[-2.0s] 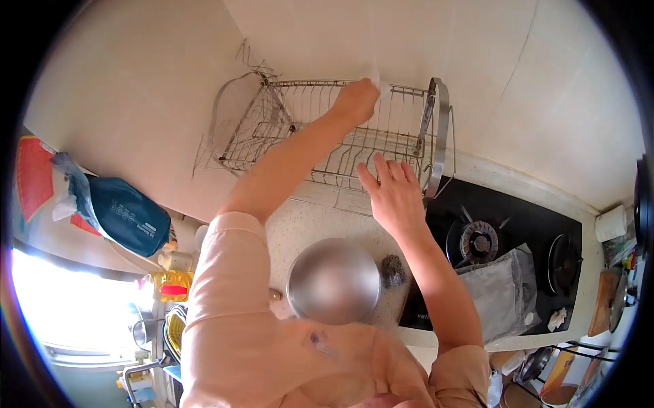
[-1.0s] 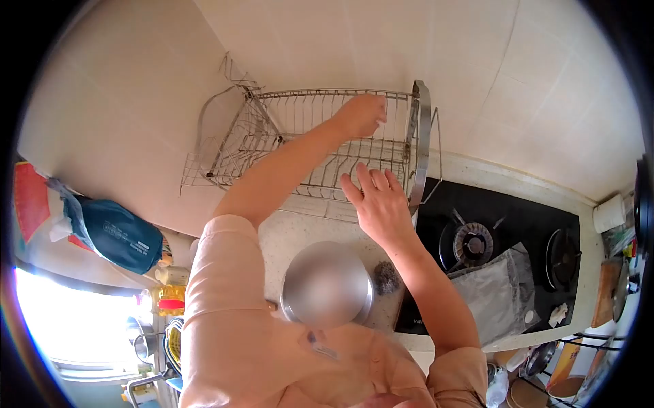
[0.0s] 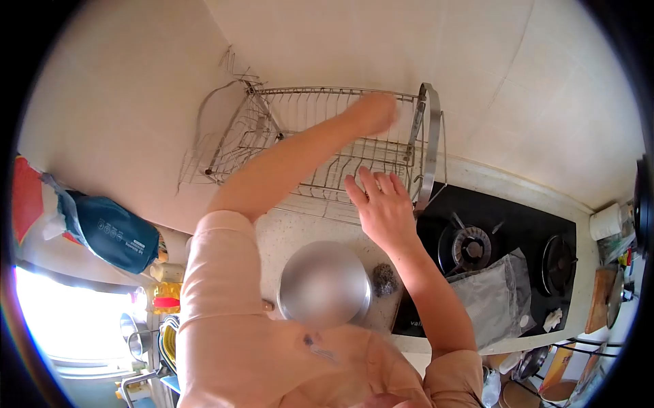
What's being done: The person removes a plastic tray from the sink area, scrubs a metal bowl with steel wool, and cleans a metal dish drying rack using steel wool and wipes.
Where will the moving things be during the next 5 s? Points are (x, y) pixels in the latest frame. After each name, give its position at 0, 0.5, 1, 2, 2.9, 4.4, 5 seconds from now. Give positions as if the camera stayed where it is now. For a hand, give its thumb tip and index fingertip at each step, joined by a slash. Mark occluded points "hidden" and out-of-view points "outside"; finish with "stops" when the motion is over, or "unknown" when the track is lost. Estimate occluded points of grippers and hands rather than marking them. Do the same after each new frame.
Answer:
white wipe: (394, 118) (378, 139) (360, 147) (397, 154) (403, 176) hidden hidden
steel wool scrubber: (384, 279) (384, 279) (384, 279) (384, 279) (384, 279) (362, 200) (376, 156)
left hand: (391, 132)/(390, 128) (363, 141)/(367, 140) (348, 148)/(353, 144) (388, 145)/(385, 141) (393, 184)/(399, 175) (281, 244)/(268, 225) (293, 194)/(282, 178)
right hand: (365, 196)/(355, 181) (368, 198)/(356, 181) (366, 199)/(355, 179) (367, 197)/(355, 179) (368, 218)/(367, 209) (363, 218)/(362, 186) (369, 158)/(374, 142)

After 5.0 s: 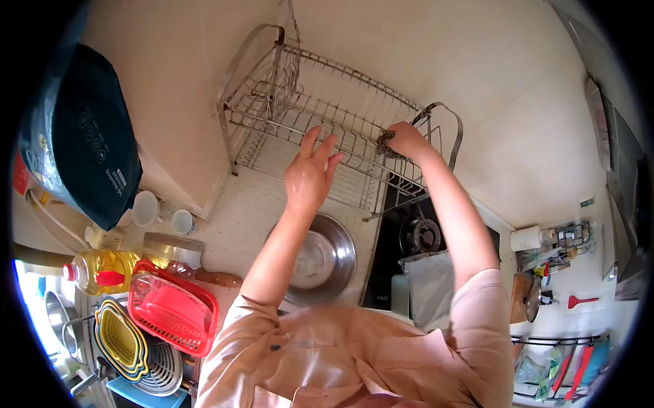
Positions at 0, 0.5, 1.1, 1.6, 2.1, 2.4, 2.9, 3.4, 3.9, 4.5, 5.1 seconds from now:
steel wool scrubber: (387, 144) (389, 148) (391, 148) (398, 168) (403, 153) (399, 148) (404, 161) (417, 140) (414, 128) (398, 143) (399, 134)
right hand: (386, 144)/(389, 132) (388, 150)/(391, 138) (388, 154)/(394, 146) (401, 176)/(400, 160) (401, 157)/(404, 146) (397, 155)/(400, 144) (407, 168)/(406, 155) (421, 149)/(416, 136) (415, 135)/(415, 128) (405, 145)/(402, 142) (401, 139)/(405, 135)

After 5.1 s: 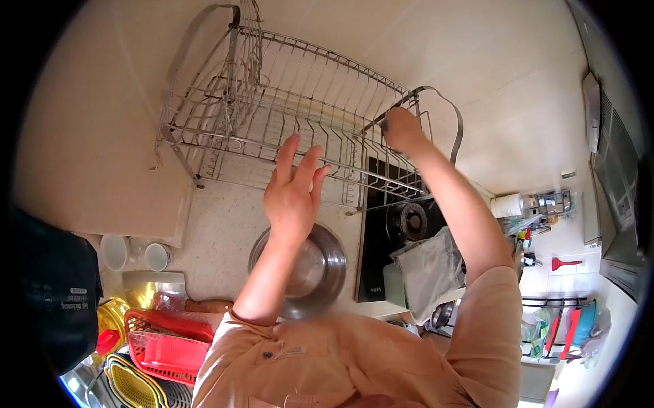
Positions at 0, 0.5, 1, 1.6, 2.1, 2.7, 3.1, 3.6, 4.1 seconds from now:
steel wool scrubber: (385, 124) (371, 118) (376, 121) (383, 74) (369, 74) (354, 109) (350, 74) (337, 90) (321, 100)
right hand: (387, 130)/(391, 125) (375, 121)/(374, 110) (385, 125)/(378, 118) (383, 80)/(383, 67) (378, 82)/(373, 73) (355, 115)/(352, 103) (346, 89)/(347, 77) (344, 98)/(334, 85) (328, 105)/(321, 96)

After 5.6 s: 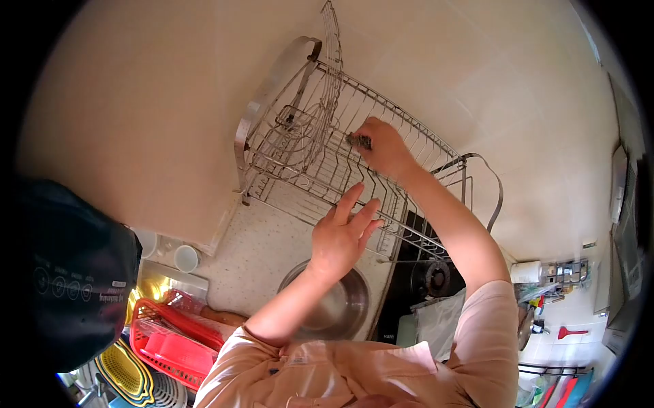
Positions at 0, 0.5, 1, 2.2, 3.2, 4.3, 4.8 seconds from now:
steel wool scrubber: (359, 141) (379, 157) (386, 157) (358, 149) (346, 136) (386, 169) (405, 174)
left hand: (376, 224)/(375, 205) (375, 224)/(375, 204) (375, 223)/(377, 201) (375, 223)/(378, 202) (376, 222)/(377, 202) (379, 222)/(378, 202) (380, 219)/(361, 184)
right hand: (364, 145)/(362, 136) (383, 161)/(377, 151) (388, 166)/(379, 150) (365, 152)/(355, 143) (355, 141)/(345, 132) (390, 179)/(387, 164) (403, 181)/(405, 167)

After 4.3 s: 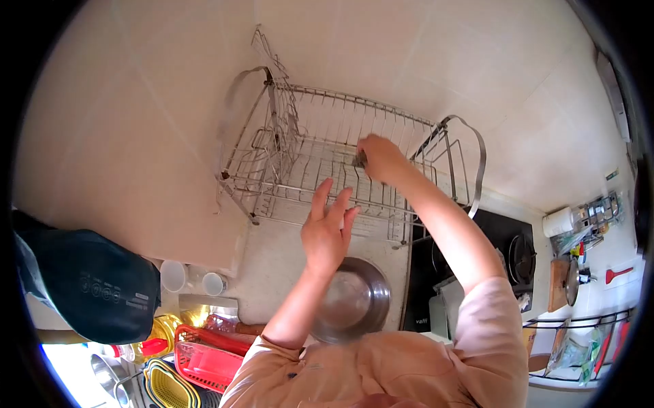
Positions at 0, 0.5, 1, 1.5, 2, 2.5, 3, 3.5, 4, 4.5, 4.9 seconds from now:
white wipe: hidden (331, 217) (329, 214) (326, 213) (327, 212) (327, 212) (328, 212) (378, 171) (427, 177) (432, 177) (435, 176)
steel wool scrubber: (361, 159) (367, 158) (334, 164) (339, 152) (344, 170) (361, 138) (380, 162) hidden hidden hidden (362, 297)
left hand: (355, 211)/(347, 192) (354, 208)/(324, 181) (354, 211)/(322, 186) (353, 213)/(320, 190) (354, 210)/(320, 189) (356, 213)/(321, 189) (355, 210)/(322, 189) (383, 171)/(368, 142) (430, 180)/(424, 174) (442, 215)/(443, 206) (437, 178)/(431, 173)
right hand: (367, 167)/(361, 154) (367, 166)/(366, 152) (333, 175)/(342, 163) (331, 152)/(337, 142) (342, 164)/(352, 159) (360, 141)/(370, 138) (385, 166)/(395, 163) (366, 294)/(376, 284) (463, 228)/(482, 210) (458, 213)/(451, 208) (468, 218)/(451, 217)

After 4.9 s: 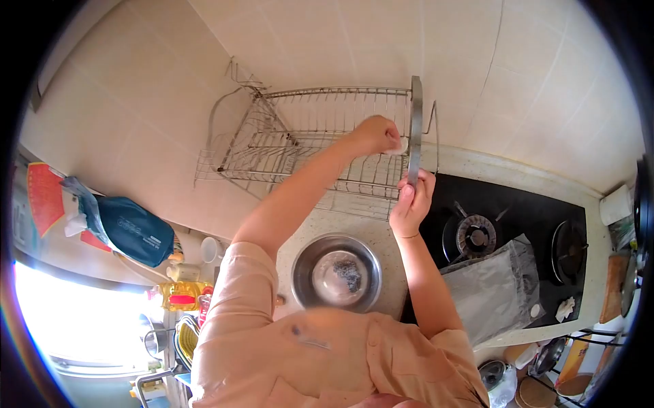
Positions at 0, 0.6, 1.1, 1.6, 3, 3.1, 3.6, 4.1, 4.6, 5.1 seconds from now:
white wipe: (399, 146) hidden hidden hidden (388, 113) (390, 126) (397, 85) (403, 130) (394, 144) (385, 101)
left hand: (399, 147)/(394, 143) (394, 181)/(396, 176) (402, 158)/(401, 156) (398, 176)/(400, 174) (386, 115)/(386, 111) (383, 136)/(384, 132) (395, 111)/(396, 110) (398, 132)/(398, 127) (380, 143)/(380, 140) (376, 107)/(377, 102)
right hand: (408, 183)/(401, 186) (405, 186)/(415, 186) (413, 191)/(418, 185) (411, 188)/(419, 184) (413, 191)/(417, 178) stops

